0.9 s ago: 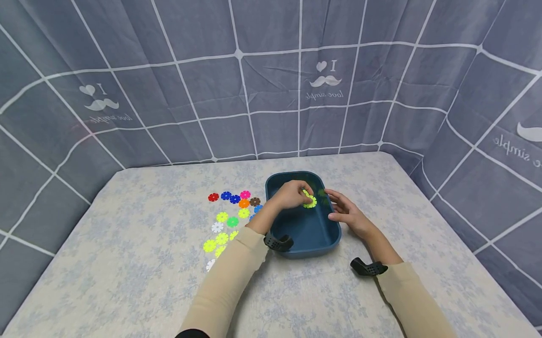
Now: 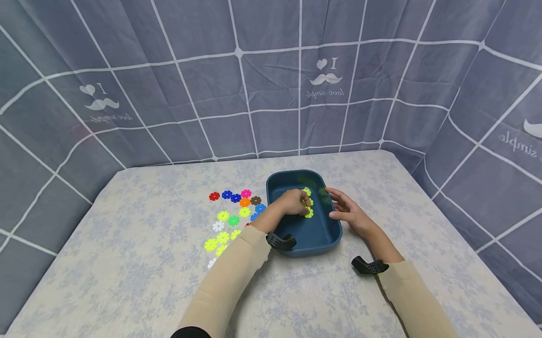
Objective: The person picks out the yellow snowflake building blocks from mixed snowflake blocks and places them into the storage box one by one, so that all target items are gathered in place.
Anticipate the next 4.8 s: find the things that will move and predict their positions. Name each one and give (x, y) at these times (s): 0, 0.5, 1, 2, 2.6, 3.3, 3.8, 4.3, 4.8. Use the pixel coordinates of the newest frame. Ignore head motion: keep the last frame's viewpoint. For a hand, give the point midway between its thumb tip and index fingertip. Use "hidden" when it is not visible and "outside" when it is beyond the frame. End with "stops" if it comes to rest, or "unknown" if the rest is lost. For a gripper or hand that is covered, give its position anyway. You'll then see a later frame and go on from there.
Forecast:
left hand: (307, 210) (309, 210) (310, 210) (311, 206) (311, 195) (301, 188) (289, 189) (277, 192) (267, 197)

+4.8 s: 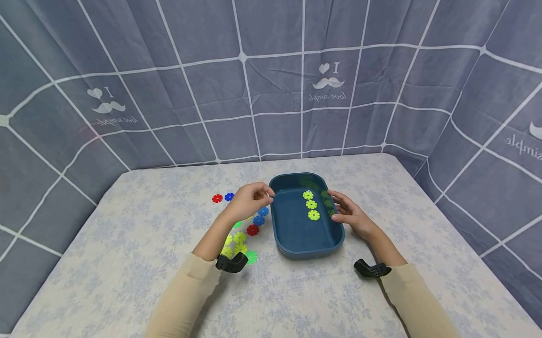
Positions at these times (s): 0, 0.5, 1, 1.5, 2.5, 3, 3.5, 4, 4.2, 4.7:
yellow snowflake block: hidden hidden hidden hidden (226, 217) (226, 216) (227, 215) (228, 215) (228, 214) (240, 210)
left hand: (270, 199) (255, 203) (239, 207) (229, 213) (223, 218) (222, 217) (222, 215) (223, 213) (225, 212) (238, 210)

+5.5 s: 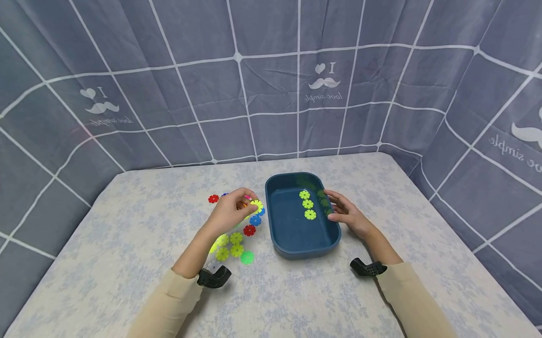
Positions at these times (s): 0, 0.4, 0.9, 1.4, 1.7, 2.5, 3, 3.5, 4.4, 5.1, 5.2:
yellow snowflake block: (257, 207) (267, 206) (279, 208) (288, 210) (291, 211) (301, 216) (309, 219) (312, 223) (315, 224) stops
left hand: (255, 206) (265, 205) (278, 206) (285, 208) (289, 208) (301, 214) (308, 217) (313, 221) (314, 222) stops

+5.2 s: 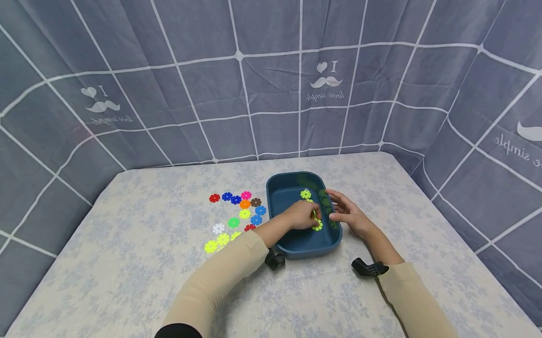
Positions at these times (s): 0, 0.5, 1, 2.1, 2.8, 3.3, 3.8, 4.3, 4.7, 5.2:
left hand: (317, 224) (316, 223) (315, 221) (306, 211) (289, 209) (273, 207) (258, 209) (245, 210) (239, 213) (242, 216)

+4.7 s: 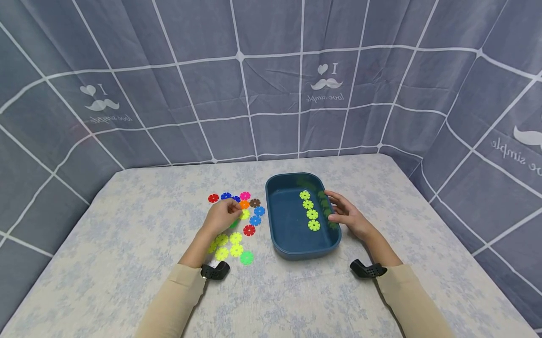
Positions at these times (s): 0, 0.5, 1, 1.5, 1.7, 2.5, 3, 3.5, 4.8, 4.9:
yellow snowflake block: (245, 215) (244, 213) (244, 212) (246, 212) (247, 211) (257, 204) (269, 204) (281, 205) (311, 219) (312, 220)
left hand: (238, 213) (241, 216) (241, 215) (242, 212) (243, 211) (253, 204) (265, 203) (278, 204) (308, 220) (310, 222)

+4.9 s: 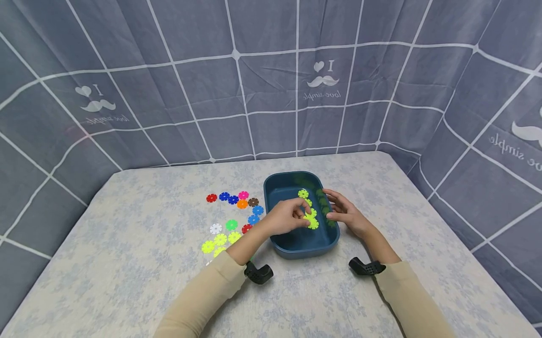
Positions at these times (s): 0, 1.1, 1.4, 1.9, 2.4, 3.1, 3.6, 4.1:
yellow snowflake block: (309, 219) (316, 235) stops
left hand: (308, 220) (314, 233) (316, 234) (318, 236) (317, 236) (312, 227) (292, 219) (272, 215)

